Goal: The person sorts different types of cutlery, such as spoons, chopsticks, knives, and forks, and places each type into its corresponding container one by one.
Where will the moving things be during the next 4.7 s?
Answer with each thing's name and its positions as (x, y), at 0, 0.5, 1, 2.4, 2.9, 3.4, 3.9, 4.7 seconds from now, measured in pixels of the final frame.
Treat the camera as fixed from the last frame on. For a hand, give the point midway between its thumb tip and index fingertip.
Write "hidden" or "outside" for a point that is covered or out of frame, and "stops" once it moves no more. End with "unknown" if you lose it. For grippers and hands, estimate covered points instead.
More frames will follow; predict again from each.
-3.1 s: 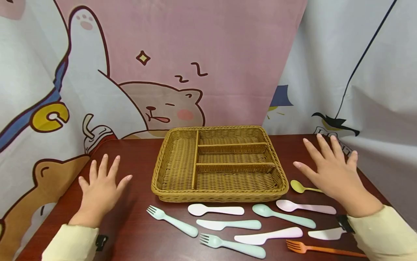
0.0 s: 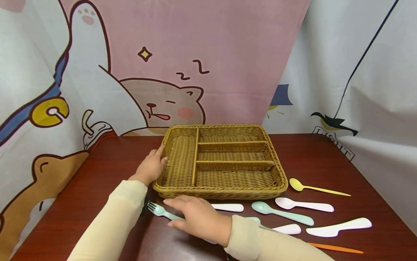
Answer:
mint green plastic fork: (171, 217) (172, 217) (171, 217) (185, 209) (205, 190) (223, 176) (231, 173) (237, 181)
right hand: (170, 214) (171, 221) (178, 225) (192, 215) (214, 190) (230, 177) (239, 176) (244, 181)

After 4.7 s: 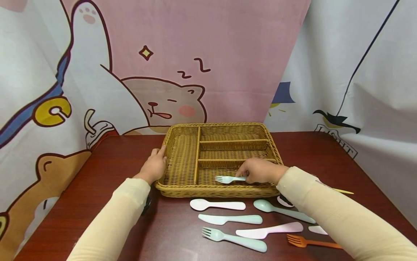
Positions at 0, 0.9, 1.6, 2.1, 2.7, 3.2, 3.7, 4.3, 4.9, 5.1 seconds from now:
mint green plastic fork: (235, 239) (235, 239) (235, 239) (235, 239) (235, 239) (235, 239) (234, 239) (233, 237) (237, 196) (239, 184)
right hand: (246, 180) (243, 176) (236, 168) (233, 192) (233, 216) (234, 235) (234, 240) (236, 240) (239, 198) (242, 186)

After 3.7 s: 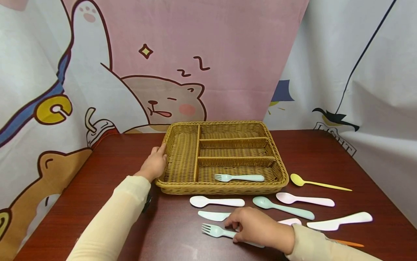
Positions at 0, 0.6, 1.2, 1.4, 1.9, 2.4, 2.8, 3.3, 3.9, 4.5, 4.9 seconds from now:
mint green plastic fork: (233, 235) (232, 233) (236, 193) (238, 181) (238, 163) (238, 163) (239, 169) (239, 174) stops
right hand: (233, 236) (235, 236) (238, 195) (241, 183) (241, 164) (240, 165) (242, 170) (242, 176) (242, 177) (242, 168) (249, 169)

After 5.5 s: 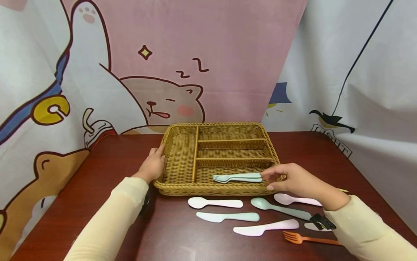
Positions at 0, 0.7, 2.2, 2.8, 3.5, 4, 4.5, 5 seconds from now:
orange plastic fork: (319, 240) (319, 240) (316, 240) (303, 223) (279, 185) (260, 170) (245, 163) (234, 164)
right hand: (268, 183) (294, 214) (322, 245) (307, 228) (281, 187) (264, 173) (248, 164) (237, 166)

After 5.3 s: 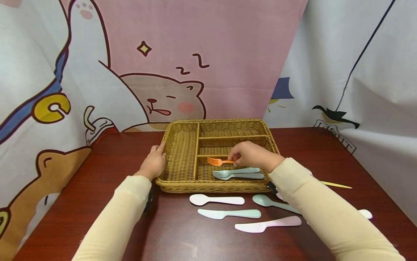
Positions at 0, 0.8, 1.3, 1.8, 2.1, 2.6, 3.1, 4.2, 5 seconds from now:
orange plastic fork: (233, 162) (233, 166) (231, 172) (229, 175) (231, 178) stops
right hand: (236, 164) (239, 169) (241, 175) (240, 173) (240, 171) (238, 166) (242, 164) (227, 193) (221, 203)

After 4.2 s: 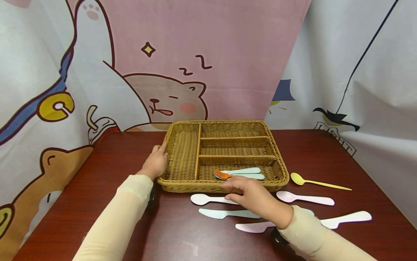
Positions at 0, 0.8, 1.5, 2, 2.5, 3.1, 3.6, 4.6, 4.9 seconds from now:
white plastic spoon: (218, 199) (217, 200) (218, 201) (218, 203) (216, 202) (217, 191) (223, 175) (237, 139) (236, 134)
right hand: (228, 193) (223, 202) (225, 204) (225, 204) (223, 203) (224, 193) (231, 178) (243, 140) (243, 135)

